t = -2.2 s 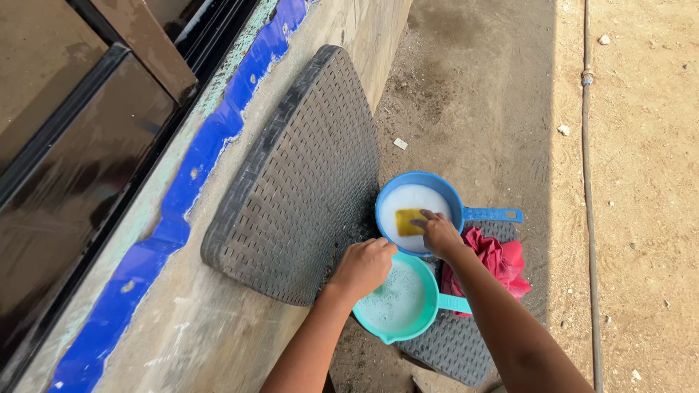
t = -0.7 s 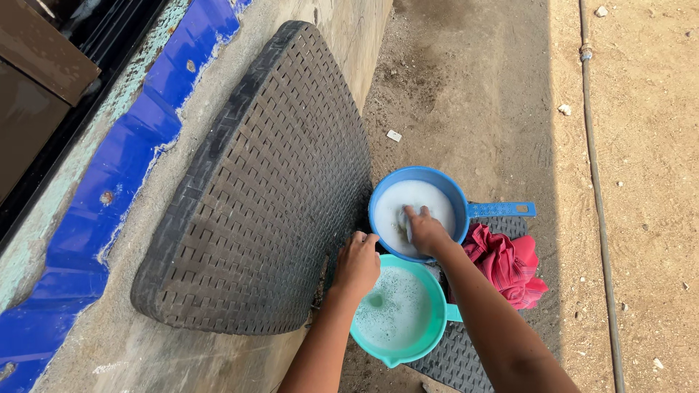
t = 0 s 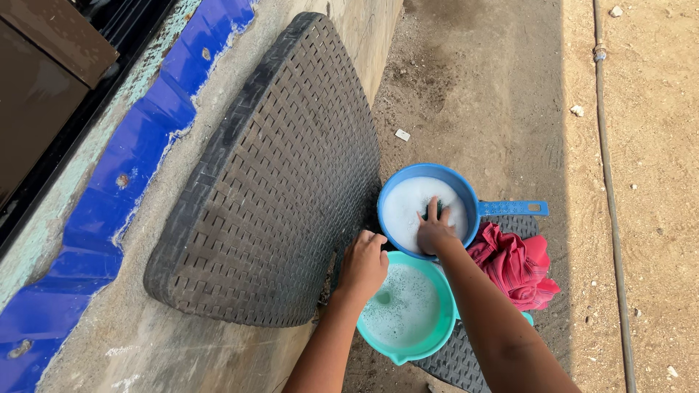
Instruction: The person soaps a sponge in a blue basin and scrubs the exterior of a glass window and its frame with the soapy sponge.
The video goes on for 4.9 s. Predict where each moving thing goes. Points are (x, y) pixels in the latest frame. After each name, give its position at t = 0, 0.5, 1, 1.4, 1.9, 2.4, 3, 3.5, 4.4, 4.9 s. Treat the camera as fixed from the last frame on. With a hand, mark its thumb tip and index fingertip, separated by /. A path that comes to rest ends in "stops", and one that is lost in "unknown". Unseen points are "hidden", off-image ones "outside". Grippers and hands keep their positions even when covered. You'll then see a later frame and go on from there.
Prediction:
yellow and green sponge: (434, 210) (420, 185) (439, 115) outside outside hidden hidden hidden hidden hidden
left hand: (384, 252)/(382, 239) (377, 238)/(374, 227) (360, 180)/(359, 173) (312, 73)/(324, 69) outside unknown
right hand: (424, 233)/(415, 210) (456, 160)/(421, 157) (474, 80)/(442, 72) outside unknown

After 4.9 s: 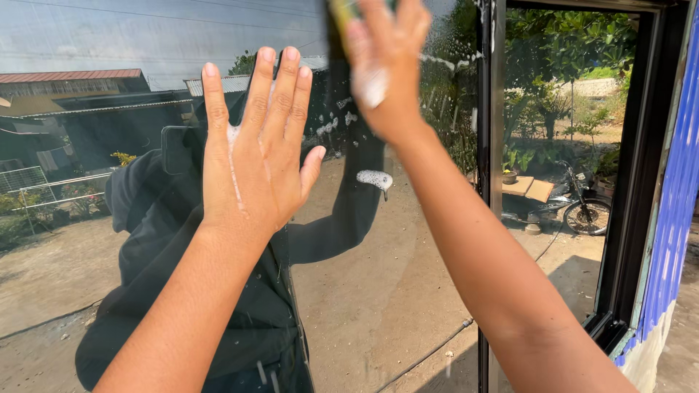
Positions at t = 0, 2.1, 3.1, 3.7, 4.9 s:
left hand: (321, 148)/(303, 67) outside outside unknown

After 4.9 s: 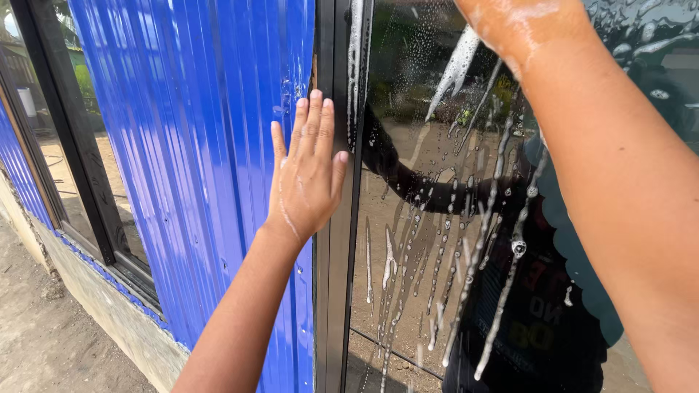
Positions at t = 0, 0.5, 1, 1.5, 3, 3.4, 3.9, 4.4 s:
yellow and green sponge: hidden (376, 173) (398, 136) outside outside outside outside outside
left hand: (341, 152)/(323, 101) (358, 221)/(349, 146) (374, 189)/(362, 130) (371, 153)/(340, 94) (369, 134)/(344, 64) (449, 142)/(437, 70) (552, 113)/(549, 26) (659, 134)/(674, 34)
right hand: (411, 30)/(402, 15) (433, 165)/(375, 153) (418, 146)/(386, 126) (374, 3)/outside outside outside outside outside

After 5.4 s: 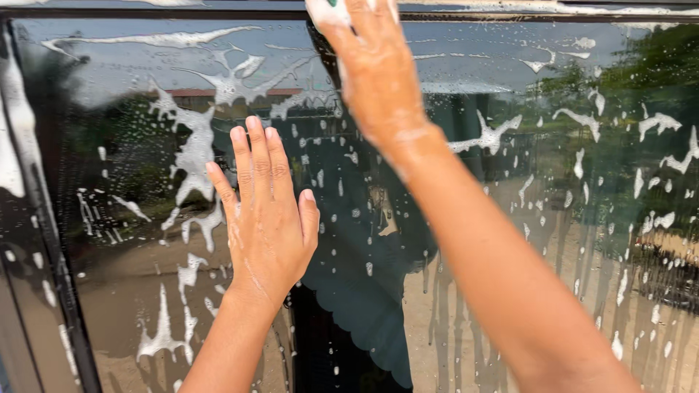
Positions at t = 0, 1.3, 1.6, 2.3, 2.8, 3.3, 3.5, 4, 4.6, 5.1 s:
yellow and green sponge: (336, 9) outside outside (622, 13) outside outside outside outside outside outside
left hand: (306, 194)/(268, 132) (404, 121)/(377, 52) (418, 121)/(396, 52) (509, 122)/(496, 44) (577, 92)/(568, 12) (574, 91)/(545, 17) (579, 90)/(548, 17) (572, 84)/(536, 24) (571, 88)/(544, 24) (583, 101)/(539, 40)
right hand: (344, 43)/(318, 4) (650, 27)/outside (453, 43)/(469, 11) (626, 35)/(637, 3) outside outside outside outside outside outside

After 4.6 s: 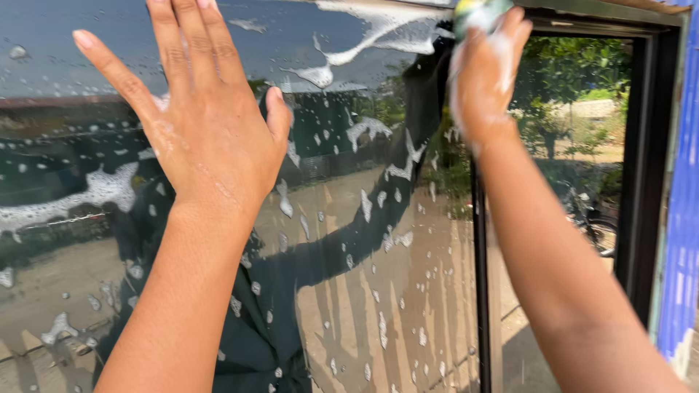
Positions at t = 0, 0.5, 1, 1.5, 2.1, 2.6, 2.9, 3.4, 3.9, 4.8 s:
yellow and green sponge: (481, 15) (457, 27) (478, 156) (367, 173) (313, 193) (440, 172) (372, 228) (441, 219) (462, 249) (494, 295)
left hand: (263, 88)/(194, 7) (272, 102)/(200, 28) (306, 175)/(254, 98) (311, 312)/(278, 236) (269, 355)/(246, 286) (270, 359)/(246, 293) (273, 358)/(248, 294) (288, 351)/(258, 287) (387, 294)/(372, 229) (367, 308)/(356, 240)
right hand: (480, 23)/outside (457, 42)/(473, 18) (468, 176)/(470, 163) (346, 201)/(372, 178) (316, 223)/(324, 190) (442, 197)/(450, 180) (392, 247)/(384, 219) (433, 242)/(446, 234) (473, 105)/(481, 76) (484, 315)/(491, 291)

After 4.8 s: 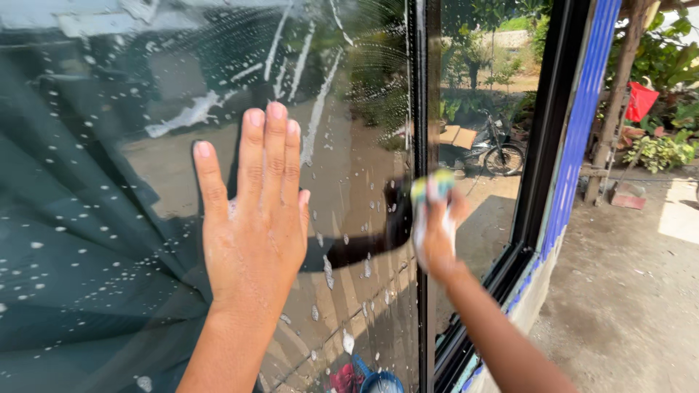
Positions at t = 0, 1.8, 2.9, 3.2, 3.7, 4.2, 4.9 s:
yellow and green sponge: (433, 188) hidden (405, 95) (291, 178) (426, 96) (214, 140) (413, 108)
left hand: (307, 195)/(289, 120) (290, 212)/(282, 138) (272, 310)/(262, 254) (217, 311)/(194, 256) (157, 354)/(124, 293) (143, 360)/(100, 295) (121, 368)/(68, 316)
right hand: (423, 207)/(430, 183) (443, 16)/outside (400, 102)/(428, 71) (298, 204)/(297, 175) (432, 82)/(445, 90) (217, 186)/(231, 130) (406, 123)/(433, 101)

